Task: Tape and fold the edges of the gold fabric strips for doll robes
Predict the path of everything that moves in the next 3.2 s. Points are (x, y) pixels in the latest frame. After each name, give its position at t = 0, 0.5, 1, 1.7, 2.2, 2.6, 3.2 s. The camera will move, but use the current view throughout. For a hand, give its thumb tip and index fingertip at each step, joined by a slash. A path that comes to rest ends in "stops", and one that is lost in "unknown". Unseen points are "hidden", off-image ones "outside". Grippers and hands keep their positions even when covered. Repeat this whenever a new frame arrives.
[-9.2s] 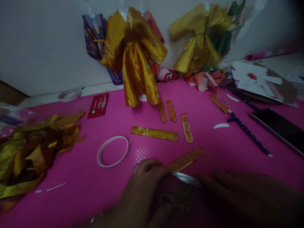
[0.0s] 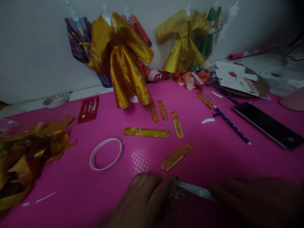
silver metal tweezers: hidden (189, 174) (183, 175) (182, 175) (182, 175) (183, 175) (193, 169)
left hand: (169, 204)/(174, 184) (157, 196)/(165, 190) (159, 195)/(164, 193) (163, 194)/(167, 190) (161, 193)/(165, 191) (163, 194)/(167, 190) (160, 196)/(168, 185)

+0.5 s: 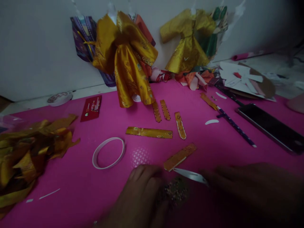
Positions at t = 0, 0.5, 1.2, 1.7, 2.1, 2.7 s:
silver metal tweezers: (191, 175) (186, 176) (185, 176) (185, 176) (185, 176) (195, 170)
left hand: (159, 197)/(168, 191) (161, 196)/(166, 194) (165, 194)/(170, 191) (163, 193)/(168, 191) (165, 194)/(170, 191) (162, 196)/(171, 186)
right hand: (237, 196)/(204, 183) (226, 188)/(201, 186) (225, 189)/(197, 182) (223, 189)/(198, 183) (224, 188)/(196, 183) (236, 186)/(205, 173)

